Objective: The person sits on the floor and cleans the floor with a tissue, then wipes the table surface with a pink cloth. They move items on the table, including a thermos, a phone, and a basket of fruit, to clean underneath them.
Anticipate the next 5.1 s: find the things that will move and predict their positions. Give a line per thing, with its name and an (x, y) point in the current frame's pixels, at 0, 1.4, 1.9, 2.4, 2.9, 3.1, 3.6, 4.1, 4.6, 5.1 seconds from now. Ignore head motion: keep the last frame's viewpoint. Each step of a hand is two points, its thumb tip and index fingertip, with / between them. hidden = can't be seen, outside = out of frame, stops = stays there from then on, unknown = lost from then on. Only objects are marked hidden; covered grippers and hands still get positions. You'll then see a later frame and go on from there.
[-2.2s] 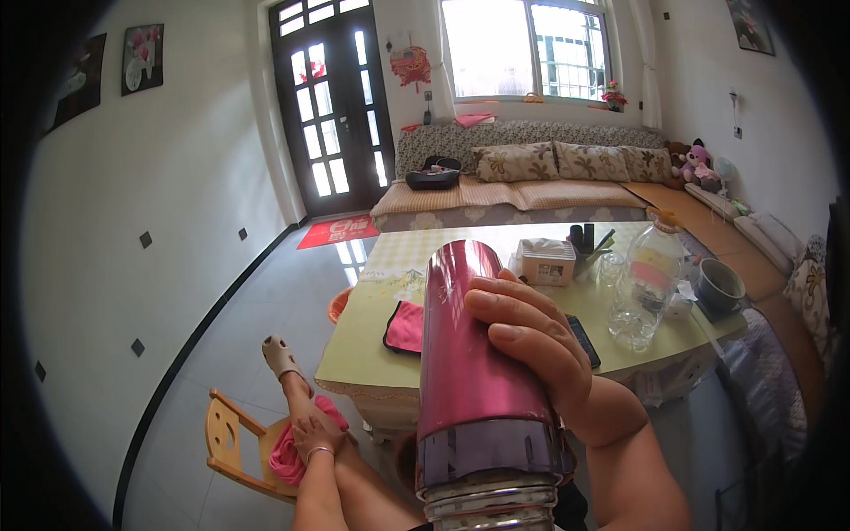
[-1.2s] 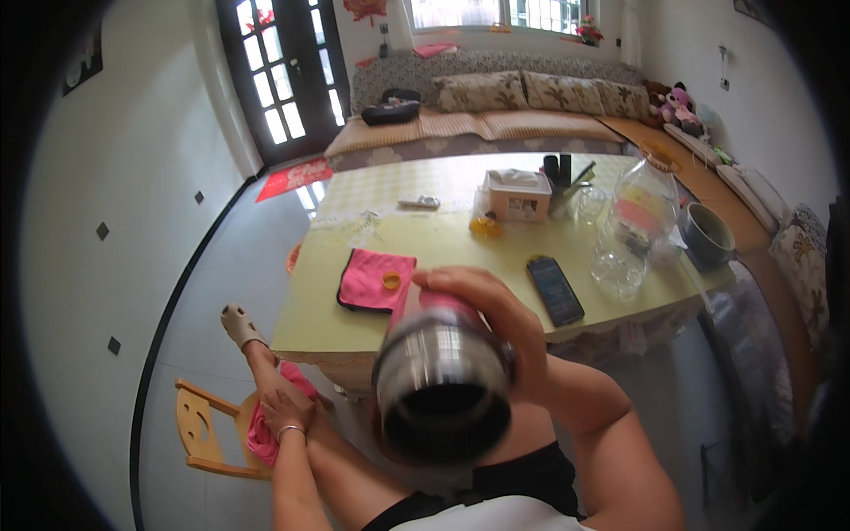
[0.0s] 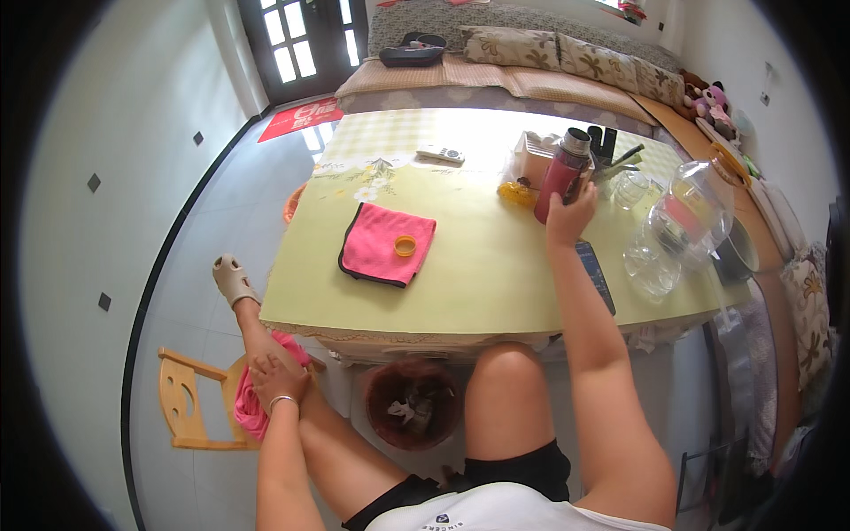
yellow bottle cap: (405, 246) (740, 158) (726, 151) (720, 152) (723, 153) (724, 153) (727, 154) (724, 153) (723, 163) hidden
right hand: (558, 192)/(591, 180) (742, 161)/(742, 150) (724, 160)/(713, 144) (713, 157)/(706, 151) (728, 154)/(714, 144) (721, 143)/(716, 146) (715, 145)/(717, 145) (716, 145)/(715, 142) (743, 114)/(747, 103) (416, 252)/(421, 206)

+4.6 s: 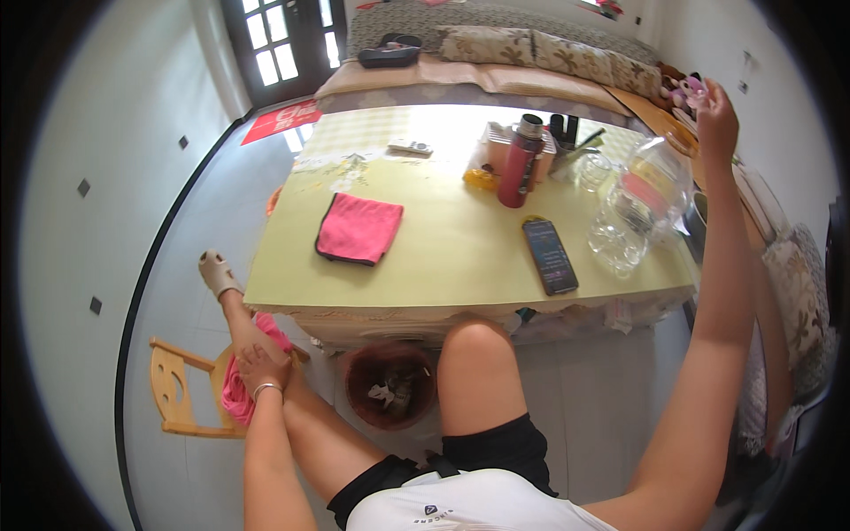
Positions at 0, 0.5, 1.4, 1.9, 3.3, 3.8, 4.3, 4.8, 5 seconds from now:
pink cloth with black trim: (359, 228) (359, 228) (389, 244) (407, 252) (439, 285) (438, 281) (429, 280) (384, 354) (325, 347)
red lined trash bin: (390, 385) (390, 385) (390, 385) (390, 385) (390, 386) (417, 422) stops
right hand: (699, 88)/(705, 78) (386, 235)/(390, 193) unknown

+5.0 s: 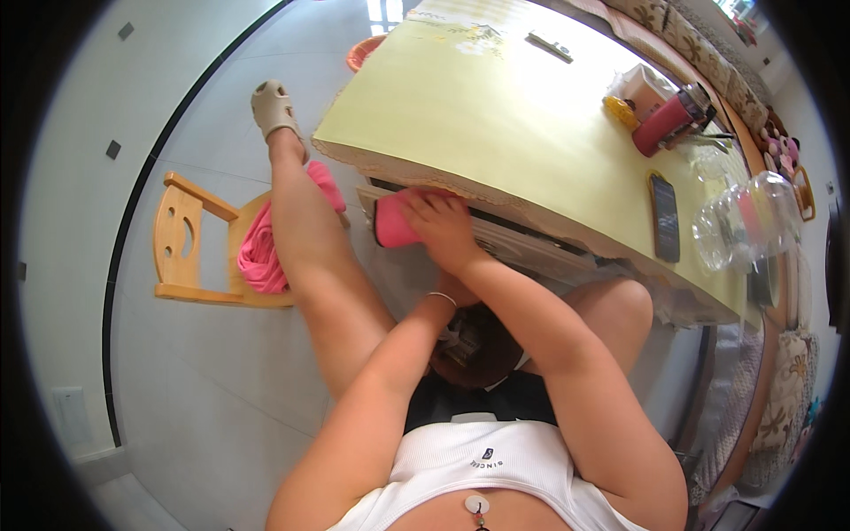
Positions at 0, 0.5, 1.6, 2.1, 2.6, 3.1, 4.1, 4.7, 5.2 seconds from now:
pink cloth with black trim: (401, 218) (399, 212) (487, 245) (552, 270) (546, 266) (547, 262) (563, 276) (585, 258) (508, 260)
white table drawer: (478, 239) (480, 229) (486, 237) (486, 234) (494, 235) (485, 237) (492, 235) (471, 232) (455, 221)
left hand: (490, 278)/(483, 249) (494, 279)/(488, 244) (495, 295)/(487, 249) (497, 293)/(489, 241) (494, 293)/(489, 242) (485, 294)/(477, 244) (488, 293)/(482, 243) (495, 289)/(482, 241) (502, 267)/(491, 229)
right hand: (423, 226)/(407, 205) (413, 225)/(401, 202) (496, 252)/(499, 250) (561, 266)/(556, 263) (556, 262)/(549, 257) (553, 252)/(550, 246) (584, 270)/(581, 263) (582, 259)/(586, 247) (519, 270)/(517, 243)

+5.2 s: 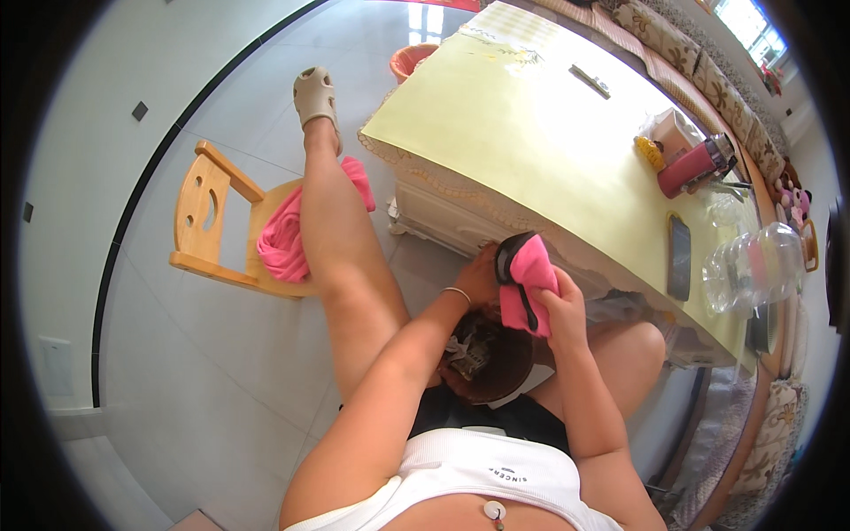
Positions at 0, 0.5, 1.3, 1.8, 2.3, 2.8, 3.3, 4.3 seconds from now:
pink cloth with black trim: (526, 279) (583, 166) (586, 170) (568, 174) stops
red lined trash bin: (486, 356) (486, 356) (483, 341) (457, 285) (468, 288) stops
left hand: (511, 285)/(505, 248) (505, 293)/(492, 252) (471, 300)/(459, 290) (426, 246)/(412, 247) (496, 291)/(496, 276) unknown
right hand: (534, 289)/(534, 263) (587, 200)/(599, 167) (575, 202)/(590, 180) (574, 200)/(590, 180) (575, 216)/(587, 179) (580, 239)/(595, 184) (580, 237)/(596, 187) (583, 243)/(593, 186)

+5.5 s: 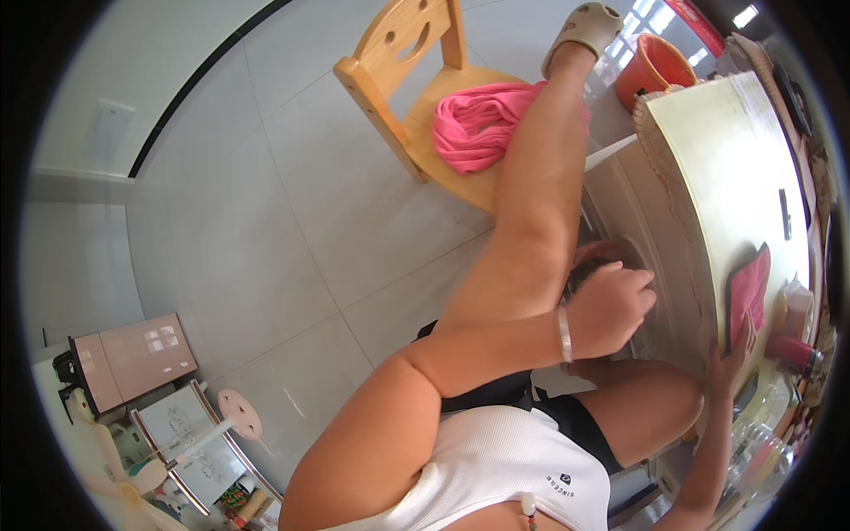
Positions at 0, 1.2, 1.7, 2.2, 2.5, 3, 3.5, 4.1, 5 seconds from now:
left hand: (637, 317)/(640, 312) (449, 230)/(449, 227) (427, 244)/(424, 240) (441, 240)/(437, 237) (469, 207)/(466, 205) (609, 30)/(603, 28) (575, 49)/(568, 48) (419, 210)/(420, 206) (473, 37)/outside
right hand: (719, 341)/(748, 312) (717, 349)/(749, 319) (717, 338)/(746, 305) (716, 347)/(745, 314) (715, 357)/(745, 327) (715, 343)/(743, 310) (714, 345)/(743, 313) (715, 340)/(742, 305) (710, 330)/(740, 296)

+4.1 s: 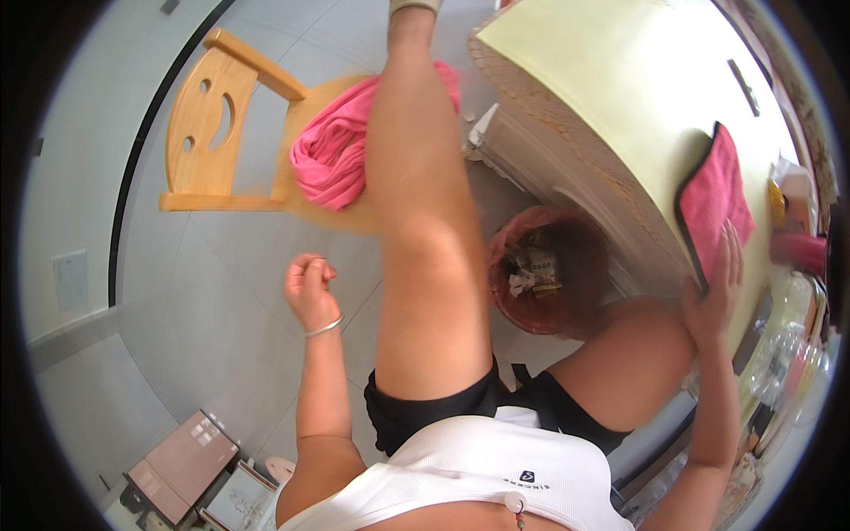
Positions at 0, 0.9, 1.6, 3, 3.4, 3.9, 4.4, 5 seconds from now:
small wooden chair: (270, 146) (270, 146) (257, 215) (233, 277) (233, 298) (217, 283) (230, 258) (231, 238)
left hand: (319, 263)/(318, 259) (257, 89)/(219, 63) (198, 230)/(181, 228) (266, 226)/(256, 229) (256, 134)/(259, 144) (357, 33)/(344, 52) (313, 201)/(302, 206) (296, 227)/(284, 227)
right hand: (702, 277)/(725, 229) (692, 267)/(718, 218) (681, 255)/(712, 207) (682, 257)/(712, 204) (681, 258)/(712, 205) (674, 249)/(705, 195) (679, 248)/(712, 192) (680, 253)/(713, 199)

